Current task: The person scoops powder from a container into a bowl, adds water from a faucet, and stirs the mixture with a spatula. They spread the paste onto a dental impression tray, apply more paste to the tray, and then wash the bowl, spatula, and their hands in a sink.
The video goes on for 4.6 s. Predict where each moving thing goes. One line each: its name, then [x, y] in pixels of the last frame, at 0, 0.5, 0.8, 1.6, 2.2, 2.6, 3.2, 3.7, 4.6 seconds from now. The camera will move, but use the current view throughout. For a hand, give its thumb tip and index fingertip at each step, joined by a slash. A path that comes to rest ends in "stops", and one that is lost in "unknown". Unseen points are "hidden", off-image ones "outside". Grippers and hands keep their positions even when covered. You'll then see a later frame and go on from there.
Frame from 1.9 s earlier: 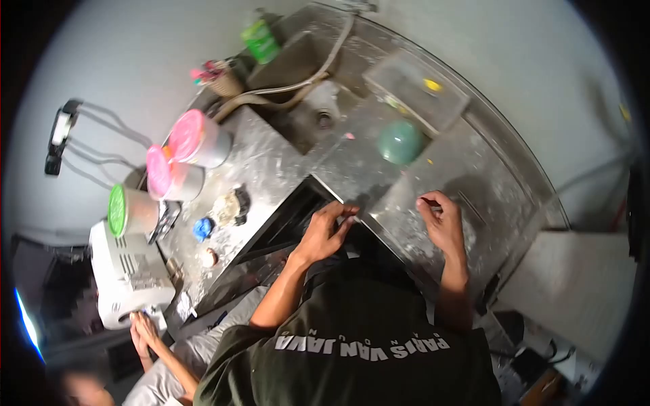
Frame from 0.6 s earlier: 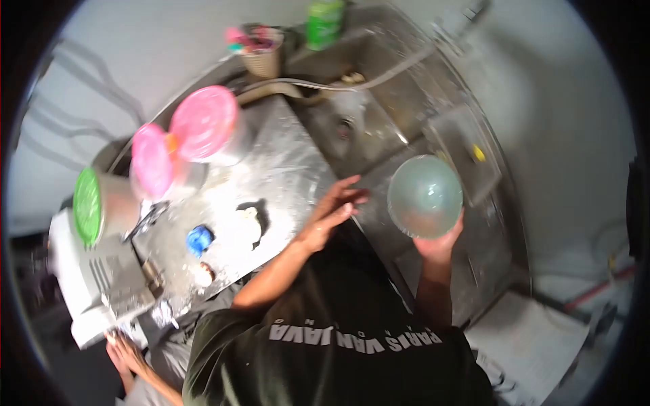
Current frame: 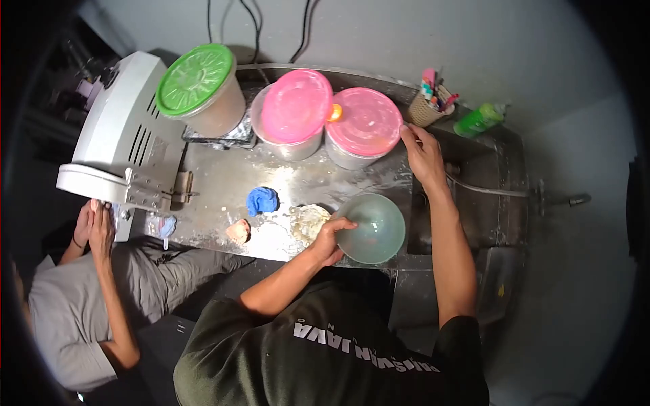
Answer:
translucent pale green mixing bowl: [370, 228] [365, 225] [347, 220] [339, 182] [341, 185] [343, 189] [344, 192] [348, 197] [336, 209]
round pink container lid: [364, 122] [417, 108] [391, 203] [384, 206] stops
lime green powder scoop: hidden [366, 139] [366, 139] [347, 128] [371, 128] [364, 182] [362, 188] [401, 147] [348, 137]
left hand: [352, 224]/[364, 210] [346, 223]/[355, 204] [328, 226]/[335, 213] [331, 188]/[323, 170] [316, 181]/[333, 179] [321, 185]/[329, 177] [327, 190]/[329, 179] [326, 198]/[334, 181] [312, 207]/[323, 198]
right hand: [402, 130]/[404, 128] [453, 124]/[452, 120] [418, 199]/[417, 194] [361, 123]/[361, 124] [396, 121]/[395, 121] [394, 173]/[392, 169] [386, 186]/[386, 187] [430, 148]/[427, 145] [367, 135]/[367, 134]

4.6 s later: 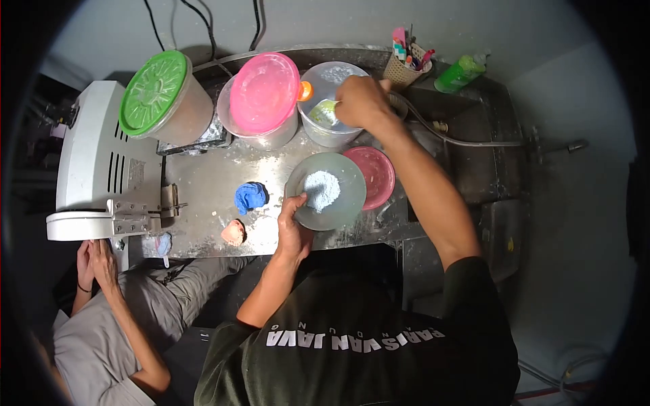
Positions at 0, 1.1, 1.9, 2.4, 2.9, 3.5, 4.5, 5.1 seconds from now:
translucent pale green mixing bowl: [325, 191] [322, 167] [341, 193] [350, 197] [372, 206] [460, 169] [512, 160] [478, 173]
lime green powder scoop: [325, 113] [358, 150] [346, 111] stops
pink mixing spatula: [399, 38] [399, 38] [401, 35] [459, 29] [524, 178] [540, 169] [535, 228] [496, 181]
left hand: [299, 194]/[310, 181] [299, 171]/[312, 160] [317, 193]/[328, 182] [323, 194]/[336, 185] [356, 204]/[363, 189] [451, 157]/[450, 155] [506, 142]/[511, 152] [463, 152]/[480, 155]
right hand: [344, 107]/[344, 105] [392, 142]/[387, 133] [415, 33]/[411, 26] [484, 31]/[486, 32] [540, 161]/[543, 161] [542, 163]/[543, 161] [545, 224]/[544, 215] [506, 193]/[504, 192]

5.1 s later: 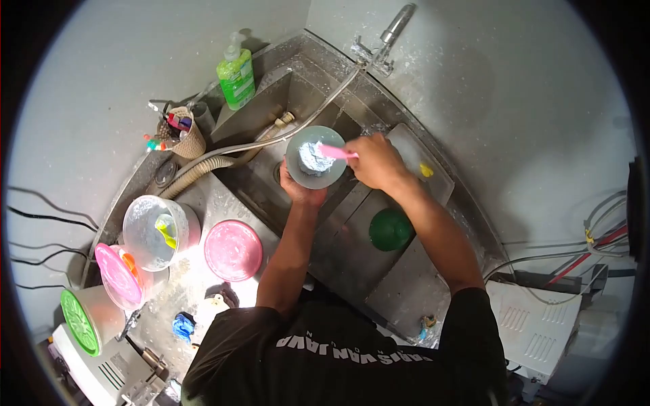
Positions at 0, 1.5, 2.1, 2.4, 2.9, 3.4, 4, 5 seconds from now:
translucent pale green mixing bowl: [316, 157] [331, 145] [333, 155] [331, 158] [334, 152] [318, 151] [313, 152] [316, 169]
pink mixing spatula: [336, 152] [335, 156] [331, 160] [329, 161] [331, 150] [336, 163] [318, 161] [318, 166]
left hand: [283, 157]/[304, 139] [307, 131]/[332, 133] [310, 139]/[335, 143] [307, 145]/[330, 142] [310, 137]/[334, 139] [288, 142]/[314, 137] [283, 145]/[307, 136] [292, 160]/[315, 155]
right hand: [352, 158]/[351, 157] [349, 154]/[346, 149] [343, 162]/[342, 158] [335, 165]/[339, 158] [346, 161]/[342, 157] [369, 65]/[358, 68] [327, 164]/[333, 163] [325, 179]/[328, 173]

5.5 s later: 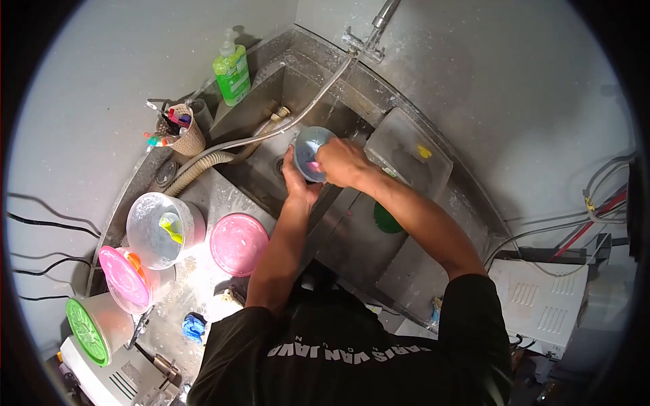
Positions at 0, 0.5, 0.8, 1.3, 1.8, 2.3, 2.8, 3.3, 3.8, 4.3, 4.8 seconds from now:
translucent pale green mixing bowl: [316, 154] [327, 165] [319, 153] [322, 156] [304, 164] [292, 189] [291, 196] [328, 197] [378, 229] [422, 281] [456, 298]
pink mixing spatula: [315, 166] [322, 167] [315, 157] [322, 153] [320, 169] [320, 169] [320, 169] [322, 201] [371, 227] [395, 282] [434, 293]
left hand: [289, 146]/[312, 140] [304, 147]/[329, 151] [287, 150]/[310, 139] [295, 148]/[321, 143] [271, 159]/[297, 149] [254, 183]/[285, 170] [253, 191]/[281, 178] [298, 187]/[320, 182] [352, 210]/[374, 214] [412, 261]/[425, 266] [455, 280]/[459, 282]
right hand: [327, 158]/[329, 157] [333, 159]/[331, 155] [324, 161]/[327, 154] [333, 158]/[333, 157] [319, 113]/[322, 113] [378, 51]/[381, 48] [320, 134]/[319, 133] [344, 214]/[338, 205] [390, 246]/[390, 240] [423, 299]/[420, 298] [460, 313]/[459, 311]

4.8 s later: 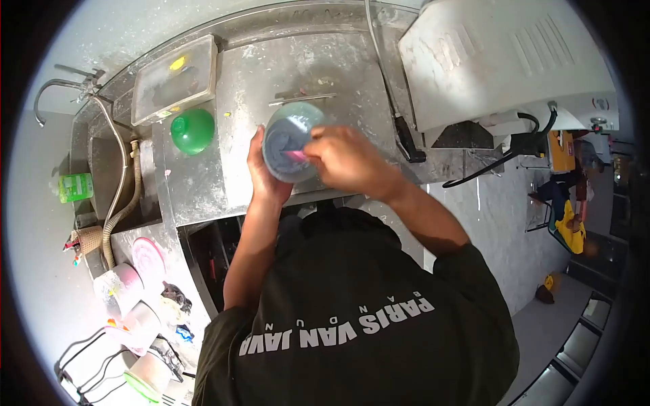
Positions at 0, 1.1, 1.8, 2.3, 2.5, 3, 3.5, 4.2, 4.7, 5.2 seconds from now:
translucent pale green mixing bowl: [297, 142] [361, 141] [352, 140] [337, 131] [337, 130] [370, 123] stops
pink mixing spatula: [296, 154] [366, 135] [349, 165] [344, 152] [351, 137] [393, 116] [397, 129] [408, 129] [412, 132] [344, 172]
blue dental impression tray with yellow mold: [340, 160] [340, 160] [340, 160] [340, 160] [340, 160] [340, 160] [334, 156] [305, 196] [303, 194] [299, 188]
left hand: [256, 131]/[283, 121] [324, 112]/[357, 116] [309, 119]/[348, 119] [291, 120]/[326, 111] [295, 115]/[329, 108] [329, 107]/[348, 117] [337, 169]/[333, 151] [302, 208]/[294, 201] [292, 208]/[293, 204] [292, 204]/[292, 198]
right hand: [315, 159]/[310, 157] [389, 159]/[392, 153] [367, 171]/[371, 170] [354, 160]/[351, 155] [359, 145]/[359, 138] [399, 116]/[396, 108] [404, 125]/[407, 121] [418, 124]/[415, 126] [419, 129]/[417, 132] [342, 172]/[343, 170]

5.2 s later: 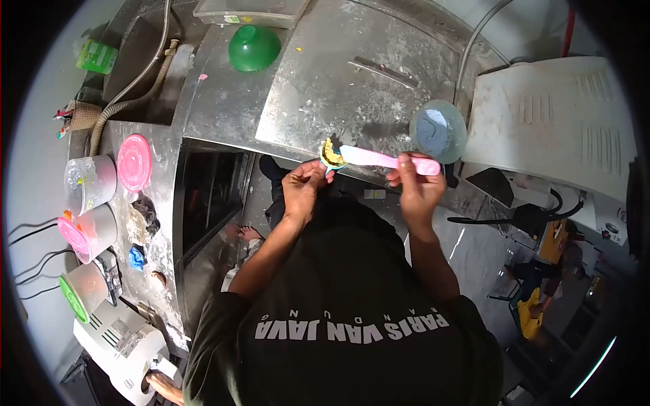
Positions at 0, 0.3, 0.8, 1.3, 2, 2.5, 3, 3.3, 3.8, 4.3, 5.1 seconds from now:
pink mixing spatula: [389, 160] [363, 164] [353, 176] [364, 172] [427, 164] [454, 168] [458, 170] [462, 166] [452, 154] [447, 156] [352, 169]
blue dental impression tray with yellow mold: [332, 155] [327, 156] [321, 157] [320, 155] [321, 150] [330, 151] [317, 150] [313, 151] [330, 155] [332, 152] [323, 152]
left hand: [323, 166]/[324, 161] [324, 166]/[324, 162] [321, 165]/[323, 164] [319, 165]/[321, 162] [310, 161]/[309, 166] [310, 162]/[309, 169] [306, 164]/[307, 169] [302, 163]/[302, 166] [309, 167]/[308, 173] stops
right hand: [403, 158]/[403, 157] [370, 165]/[377, 160] [356, 181]/[364, 177] [372, 175]/[381, 172] [445, 166]/[442, 165] [474, 171]/[468, 172] [478, 176]/[473, 175] [479, 170]/[473, 170] [455, 150]/[458, 151] [463, 156]/[462, 157] [356, 175]/[365, 169]

